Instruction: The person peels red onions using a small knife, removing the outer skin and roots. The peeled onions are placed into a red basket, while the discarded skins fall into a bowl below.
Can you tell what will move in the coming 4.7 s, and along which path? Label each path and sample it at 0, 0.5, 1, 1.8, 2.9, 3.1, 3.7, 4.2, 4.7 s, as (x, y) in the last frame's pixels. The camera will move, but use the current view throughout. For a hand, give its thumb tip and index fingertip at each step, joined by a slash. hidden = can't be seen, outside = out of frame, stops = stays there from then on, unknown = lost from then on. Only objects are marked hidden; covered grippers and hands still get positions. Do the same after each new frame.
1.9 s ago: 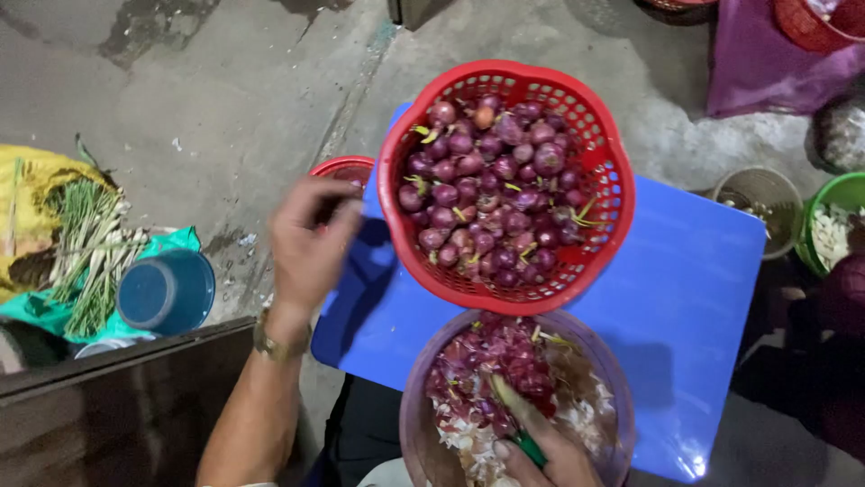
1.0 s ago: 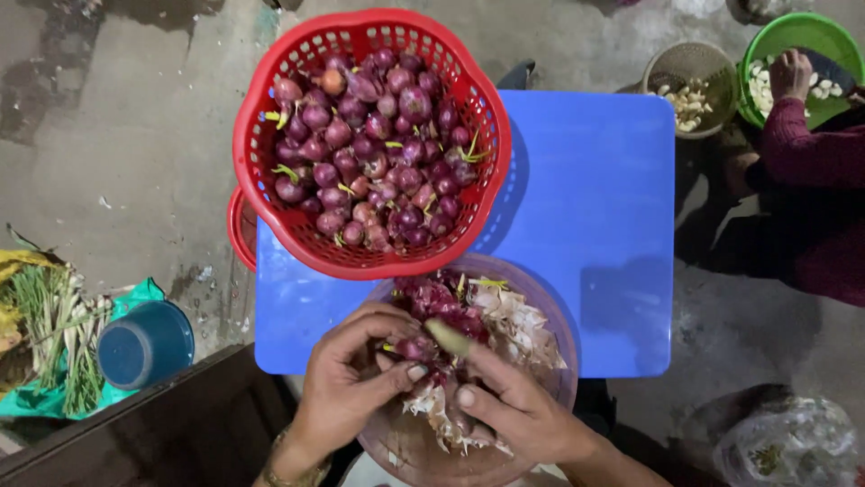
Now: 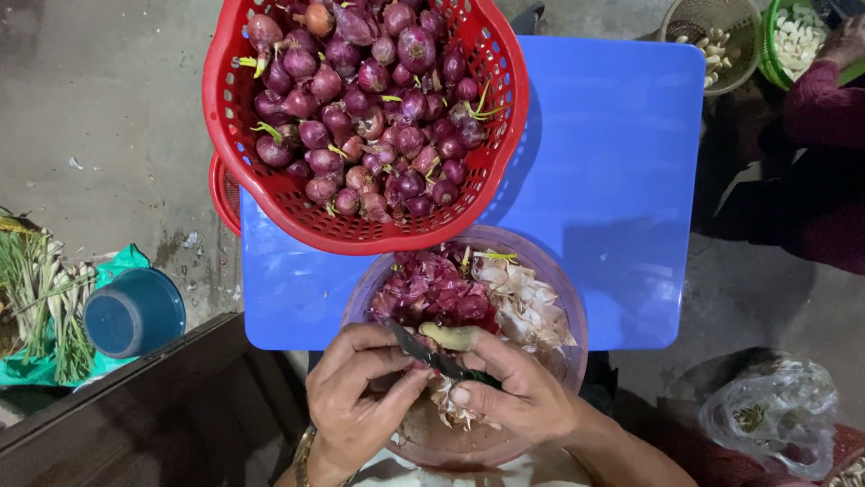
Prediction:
small green-handled knife: (441, 363) (436, 361) (474, 344) (443, 366) (487, 347) (449, 354) (444, 367) (472, 354) (467, 367)
small purple onion: (414, 356) (409, 353) (402, 351) (406, 353) (394, 342) (396, 347) (410, 357) (433, 353) (427, 362)
left hand: (427, 365)/(410, 357) (430, 365)/(404, 353) (392, 365)/(398, 329) (423, 366)/(406, 345) (376, 362)/(385, 330) (404, 370)/(392, 335) (424, 368)/(404, 354) (433, 380)/(431, 341) (422, 371)/(417, 345)
right hand: (456, 390)/(431, 330) (453, 390)/(430, 330) (470, 367)/(450, 317) (455, 399)/(435, 336) (473, 367)/(467, 309) (459, 386)/(439, 320) (456, 396)/(434, 342) (475, 390)/(454, 316) (473, 402)/(445, 350)

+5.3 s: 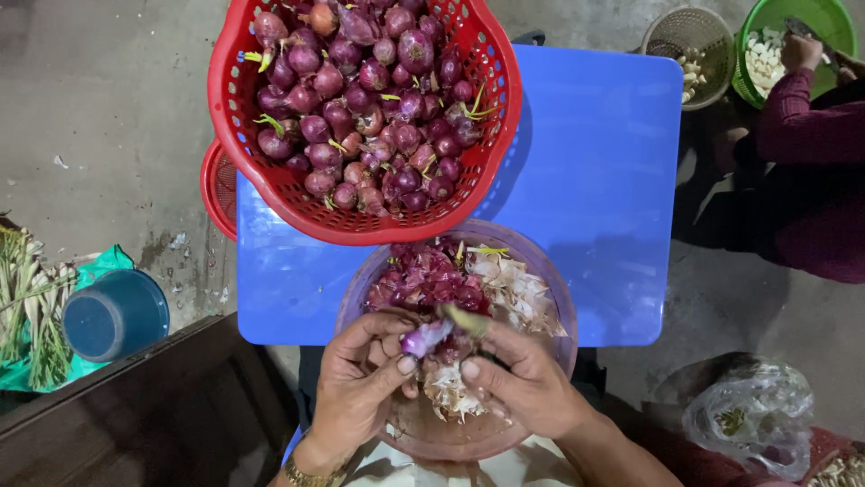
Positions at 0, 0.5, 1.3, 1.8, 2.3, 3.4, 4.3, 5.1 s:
small green-handled knife: (472, 346) (483, 329) (452, 347) (497, 321) (455, 347) (467, 360) (466, 354) (450, 362)
small purple onion: (414, 344) (401, 351) (165, 264) hidden hidden hidden hidden hidden
left hand: (414, 359)/(408, 330) (396, 368)/(396, 335) (160, 260)/(156, 259) (186, 175)/(170, 163) (342, 182)/(322, 162) (431, 356)/(402, 291) (434, 358)/(410, 323) (440, 366)/(412, 340)
right hand: (470, 370)/(455, 312) (478, 347)/(474, 284) (448, 346)/(485, 247) (476, 338)/(474, 318) (455, 377)/(455, 295) (474, 382)/(452, 302) (468, 376)/(436, 321) (467, 386)/(441, 324)

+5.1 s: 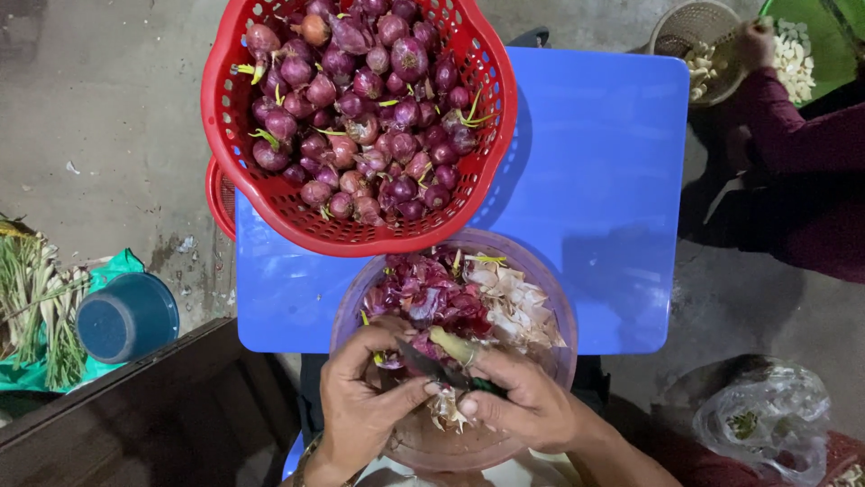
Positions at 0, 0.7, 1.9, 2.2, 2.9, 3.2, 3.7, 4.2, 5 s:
small green-handled knife: (447, 375) (475, 364) (476, 360) (491, 392) (434, 385) (470, 381) (463, 379) (438, 396) (447, 376)
red onion with a long sprout: (420, 352) (414, 352) (375, 369) (365, 351) (408, 381) (394, 379) (398, 354) (401, 369) (404, 363)
left hand: (437, 380)/(409, 353) (413, 372)/(403, 335) (377, 387)/(362, 360) (367, 374)/(353, 341) (424, 389)/(393, 380) (379, 397)/(367, 354) (392, 374)/(386, 344) (404, 383)/(398, 354) (416, 378)/(402, 353)
right hand: (464, 401)/(439, 335) (478, 392)/(452, 330) (473, 386)/(464, 311) (482, 424)/(468, 335) (439, 410)/(420, 357) (458, 407)/(437, 345) (464, 397)/(452, 341) (449, 418)/(424, 356) (458, 404)/(431, 359)

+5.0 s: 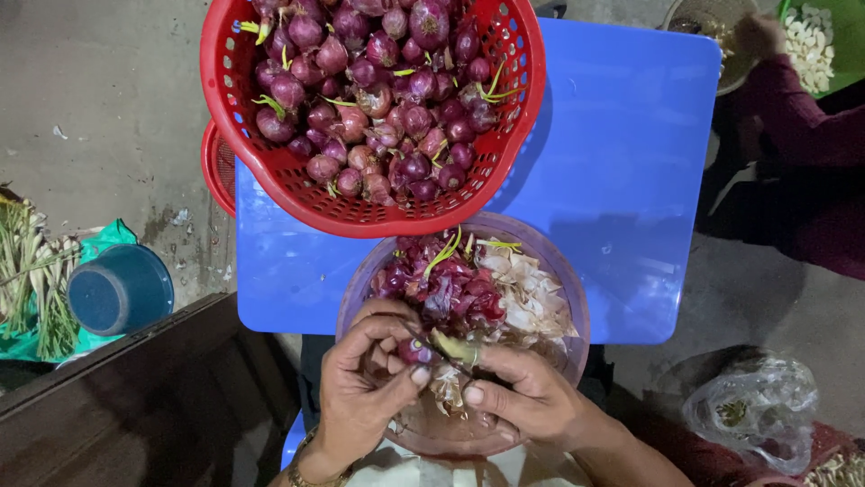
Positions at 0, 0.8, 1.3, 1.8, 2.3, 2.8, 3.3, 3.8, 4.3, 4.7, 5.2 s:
small green-handled knife: (457, 364) (467, 355) (472, 363) (467, 360) (484, 329) (484, 325) (486, 324) (473, 353) (482, 352) (456, 360) (461, 360)
red onion with a long sprout: (415, 350) (421, 350) (416, 341) (416, 346) (408, 353) (152, 312) hidden hidden hidden hidden hidden
pinkish-red onion: (376, 187) (376, 187) (376, 187) (376, 187) (376, 187) (376, 187) (376, 187) (367, 196) (355, 210) (405, 324) (398, 328)
left hand: (427, 367)/(412, 340) (410, 364)/(414, 336) (422, 361)/(415, 333) (418, 361)/(413, 335) (408, 375)/(401, 348) (138, 309)/(149, 294) (232, 181)/(225, 175) (380, 189)/(360, 185) (366, 218)/(369, 178) (404, 351)/(397, 310) (403, 355)/(391, 314)
right hand: (468, 393)/(439, 345) (474, 384)/(447, 332) (468, 392)/(447, 300) (466, 388)/(442, 328) (485, 353)/(463, 298) (478, 356)/(465, 306) (482, 344)/(496, 338) (468, 370)/(460, 301) (484, 364)/(469, 303) (464, 385)/(444, 306) (463, 389)/(443, 321)

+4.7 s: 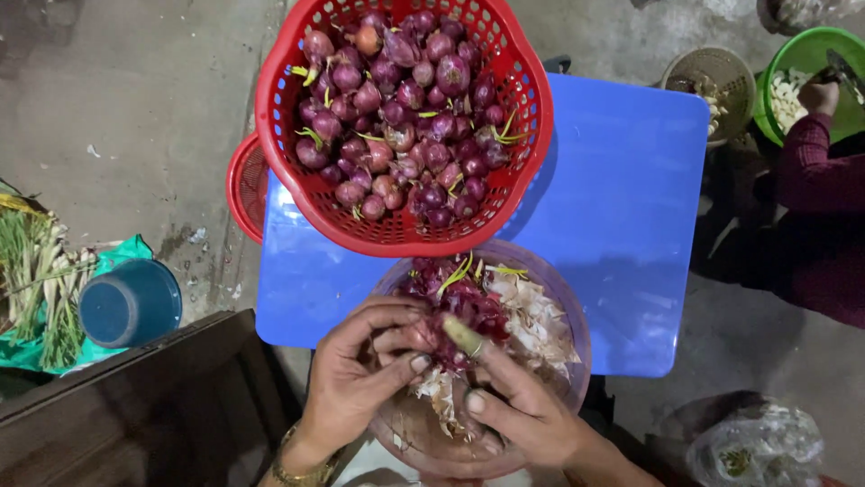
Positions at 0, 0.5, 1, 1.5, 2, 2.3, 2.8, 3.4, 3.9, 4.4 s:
small green-handled knife: (468, 373) (472, 375) (454, 375) (475, 364) (455, 386) (449, 376) (477, 352) (469, 369) (451, 365) (478, 356)
pinkish-red onion: (423, 334) (415, 339) (420, 349) (417, 360) (406, 347) (417, 354) (414, 354) (421, 349) (421, 350) (427, 346)
left hand: (421, 360)/(415, 321) (418, 365)/(408, 326) (439, 368)/(419, 353) (415, 382)/(407, 344) (416, 365)/(402, 339) (434, 372)/(410, 352) (400, 356)/(407, 336) (419, 370)/(415, 332) (431, 361)/(414, 347) (430, 365)/(425, 331)
right hand: (475, 396)/(457, 322) (473, 403)/(455, 337) (461, 400)/(438, 336) (473, 388)/(452, 338) (466, 413)/(447, 334) (458, 408)/(436, 340) (472, 379)/(457, 322) (475, 400)/(450, 340) (459, 391)/(441, 336) (472, 388)/(452, 321)

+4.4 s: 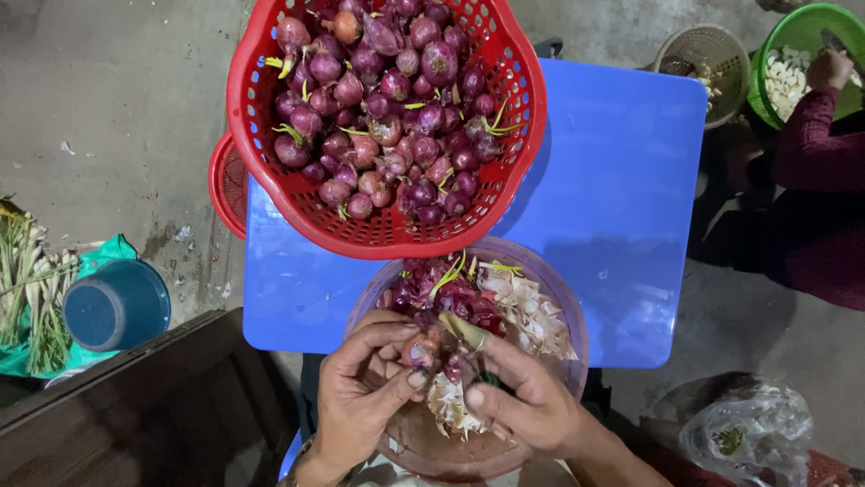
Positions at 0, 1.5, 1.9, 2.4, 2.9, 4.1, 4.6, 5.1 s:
small green-handled knife: (473, 360) (474, 368) (469, 357) (470, 361) (467, 358) (490, 336) (446, 374) (469, 360)
pinkish-red onion: (420, 352) (427, 354) (431, 357) (433, 359) (431, 351) (395, 349) (398, 352) (406, 351)
left hand: (424, 371)/(418, 336) (429, 371)/(427, 335) (425, 370)/(430, 336) (420, 368)/(430, 337) (427, 372)/(428, 331) (401, 359)/(403, 326) (420, 363)/(409, 340) (425, 363)/(417, 334)
right hand: (468, 394)/(446, 324) (481, 394)/(449, 333) (486, 391)/(453, 355) (483, 387)/(454, 377) (476, 383)/(448, 341) (488, 355)/(469, 304) (458, 399)/(439, 332) (472, 387)/(448, 333)

